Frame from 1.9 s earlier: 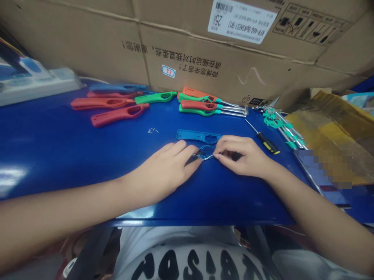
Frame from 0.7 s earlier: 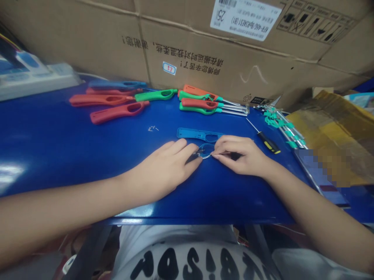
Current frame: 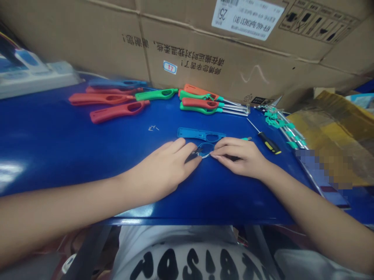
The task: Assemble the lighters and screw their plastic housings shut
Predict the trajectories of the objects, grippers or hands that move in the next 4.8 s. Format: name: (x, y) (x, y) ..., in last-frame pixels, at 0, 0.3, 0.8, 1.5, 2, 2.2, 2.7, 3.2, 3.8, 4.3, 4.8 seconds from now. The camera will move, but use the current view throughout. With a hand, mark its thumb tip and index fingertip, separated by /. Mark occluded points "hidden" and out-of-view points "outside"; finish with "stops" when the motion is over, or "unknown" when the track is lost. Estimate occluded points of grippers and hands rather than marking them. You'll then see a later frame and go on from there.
left hand: (182, 166)/(201, 158) (181, 167)/(201, 158) (181, 167)/(201, 158) (183, 166)/(201, 158) (185, 167)/(201, 157) (188, 168)/(202, 159) (191, 169)/(202, 161) (189, 172)/(201, 160) (188, 171)/(201, 162) (186, 168)/(199, 159) (185, 165)/(199, 157)
right hand: (217, 156)/(212, 158) (216, 156)/(210, 159) (215, 155)/(212, 158) (219, 158)/(214, 160) (219, 156)/(211, 156) (218, 152)/(216, 151) (220, 154)/(215, 155) (218, 157)/(213, 157) stops

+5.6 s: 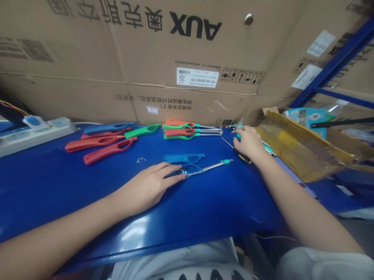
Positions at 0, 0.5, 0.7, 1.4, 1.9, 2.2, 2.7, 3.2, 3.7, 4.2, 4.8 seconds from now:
blue lighter housing half with metal nozzle: (191, 170) (192, 174) (192, 174) (191, 173) (191, 174) (190, 176) (186, 182) (186, 185) stops
green plastic trigger: hidden (234, 139) (235, 142) (211, 153) (211, 158) (203, 158) (190, 176) (190, 181) stops
left hand: (166, 182)/(187, 177) (163, 184)/(188, 181) (166, 185)/(187, 183) (174, 182)/(182, 181) (176, 181)/(182, 174) (176, 183)/(184, 175) (177, 188)/(184, 178) (178, 190)/(185, 180) stops
right hand: (234, 138)/(231, 134) (237, 142)/(235, 138) (236, 144)/(234, 141) (213, 156)/(209, 155) (215, 161)/(215, 155) (207, 161)/(209, 162) (197, 177)/(196, 179) (197, 181)/(198, 183) (199, 180)/(202, 185) (201, 180)/(198, 185) (199, 178)/(197, 181)

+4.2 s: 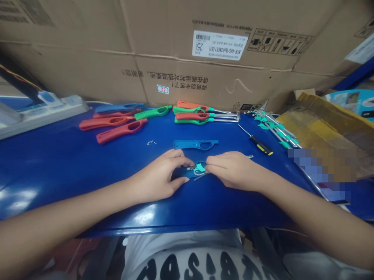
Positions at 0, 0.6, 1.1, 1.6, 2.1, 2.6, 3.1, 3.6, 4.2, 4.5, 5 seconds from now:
blue lighter housing half with metal nozzle: (195, 172) (195, 172) (195, 172) (194, 172) (195, 171) (196, 171) (197, 170) (198, 166) (197, 165) (197, 165) (200, 165)
left hand: (187, 176)/(196, 168) (187, 177)/(196, 168) (187, 177)/(195, 167) (184, 178)/(195, 166) (187, 177)/(199, 167) (197, 171)/(197, 169) (195, 170)/(194, 167) (192, 166)/(195, 159) (191, 165)/(195, 158) (191, 165)/(195, 157) (188, 175)/(191, 161)
right hand: (214, 168)/(210, 173) (211, 166)/(208, 169) (209, 169)/(208, 171) (210, 168)/(207, 171) (211, 171)/(208, 174) (204, 174)/(204, 173) (207, 176)/(204, 173) (212, 170)/(210, 166) (212, 164)/(212, 167) (213, 164)/(212, 168) (220, 165)/(221, 168)

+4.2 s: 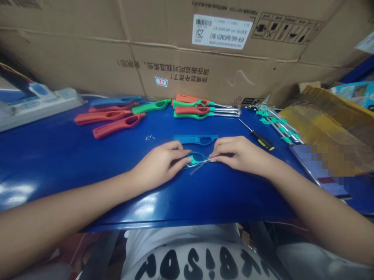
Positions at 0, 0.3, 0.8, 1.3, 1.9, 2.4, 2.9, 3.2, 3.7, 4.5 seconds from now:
blue lighter housing half with metal nozzle: (197, 160) (197, 160) (200, 160) (200, 162) (202, 160) (199, 161) (200, 161) stops
green plastic trigger: (193, 161) (193, 161) (199, 159) stops
left hand: (191, 161)/(195, 154) (190, 160)/(194, 152) (187, 170)/(191, 157) (185, 168)/(190, 158) (186, 167)/(195, 161) (186, 167)/(199, 157) (178, 168)/(201, 160) (179, 168)/(202, 159) (181, 167)/(201, 160) (183, 167)/(197, 156)
right hand: (212, 159)/(212, 162) (213, 159)/(212, 163) (220, 160)/(220, 163) (219, 161)/(223, 162) (219, 161)/(224, 163) (207, 168)/(204, 168) (210, 164)/(210, 163) (209, 166)/(209, 166) (244, 122)/(240, 112) (255, 119)/(257, 119)

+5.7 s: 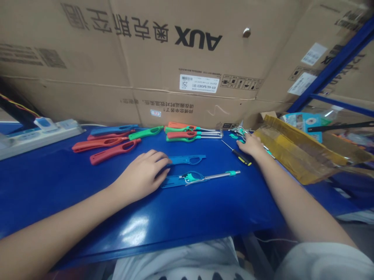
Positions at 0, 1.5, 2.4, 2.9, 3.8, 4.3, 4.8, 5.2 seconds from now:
left hand: (169, 169)/(172, 166) (172, 171)/(176, 167) (185, 180)/(186, 173) (183, 175)/(180, 177) (180, 181)/(185, 175) (180, 174)/(186, 171) stops
right hand: (237, 140)/(242, 136) (241, 126)/(242, 123) (188, 180)/(188, 182) (188, 186)/(187, 185) (190, 182)/(190, 181) (190, 180)/(190, 181) stops

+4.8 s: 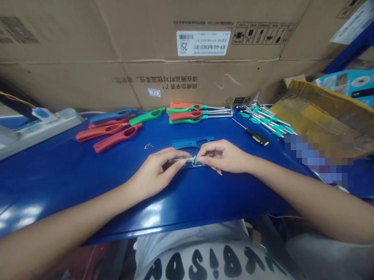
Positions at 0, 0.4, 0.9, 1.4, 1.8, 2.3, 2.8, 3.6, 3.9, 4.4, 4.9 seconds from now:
right hand: (196, 162)/(199, 164) (196, 162)/(199, 164) (197, 162)/(200, 164) (197, 161)/(199, 164) (196, 162)/(199, 165) (196, 160)/(200, 161) (195, 158)/(199, 160) stops

